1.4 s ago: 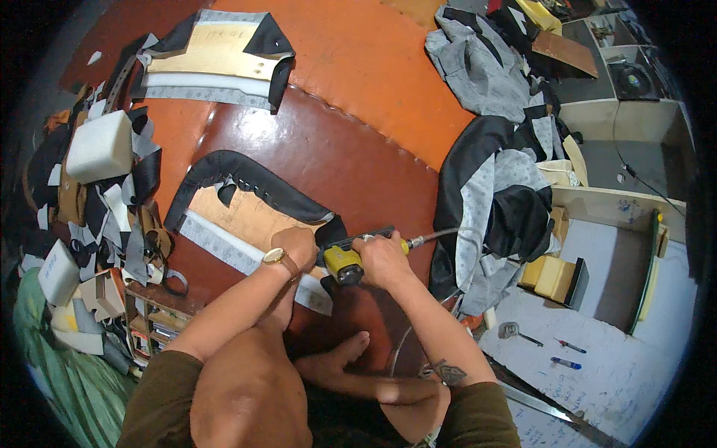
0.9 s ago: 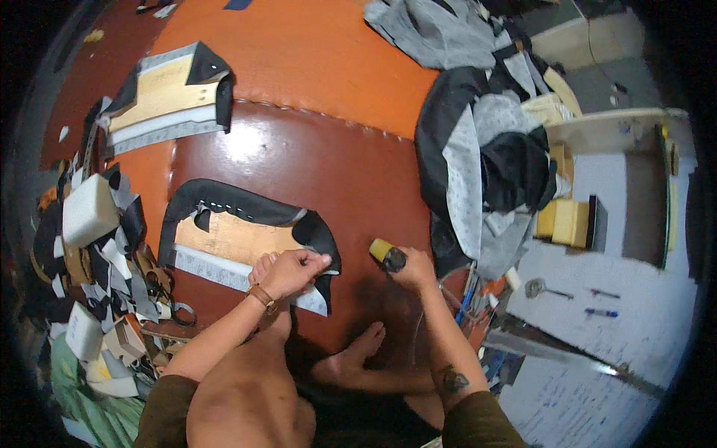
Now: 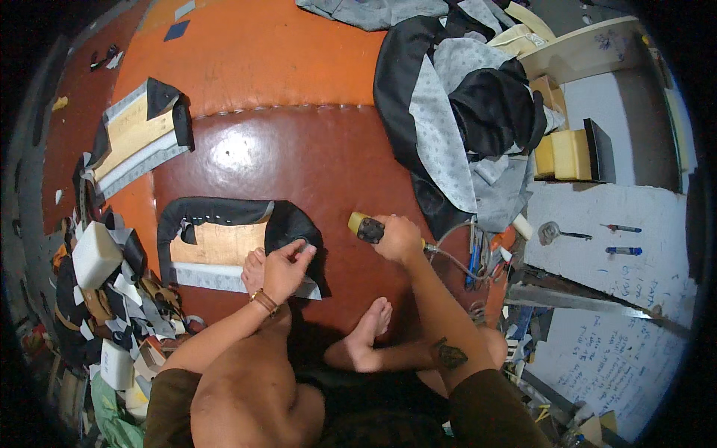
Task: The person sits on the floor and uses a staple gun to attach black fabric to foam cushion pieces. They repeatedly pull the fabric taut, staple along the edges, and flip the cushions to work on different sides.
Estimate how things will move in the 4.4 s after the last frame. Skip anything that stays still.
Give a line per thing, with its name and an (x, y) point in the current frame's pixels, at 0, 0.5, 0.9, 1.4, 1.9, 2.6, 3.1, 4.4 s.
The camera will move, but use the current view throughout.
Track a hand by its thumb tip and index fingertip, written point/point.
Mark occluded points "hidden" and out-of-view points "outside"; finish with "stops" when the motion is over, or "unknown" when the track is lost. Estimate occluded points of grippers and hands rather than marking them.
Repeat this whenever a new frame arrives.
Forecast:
yellow pneumatic staple gun: (370, 230) (369, 228) (371, 225) (371, 242) (338, 249) (378, 229) (369, 241) (336, 268)
left hand: (315, 251)/(307, 249) (325, 244)/(308, 254) (318, 228)/(303, 250) (306, 241)/(300, 259) (306, 239)/(304, 252) (319, 242)/(311, 257) (309, 253)/(302, 254) (310, 243)/(302, 250)
right hand: (376, 239)/(373, 225) (374, 238)/(375, 224) (374, 236)/(377, 224) (384, 252)/(369, 229) (355, 253)/(331, 232) (377, 248)/(380, 231) (371, 256)/(368, 237) (350, 276)/(335, 258)

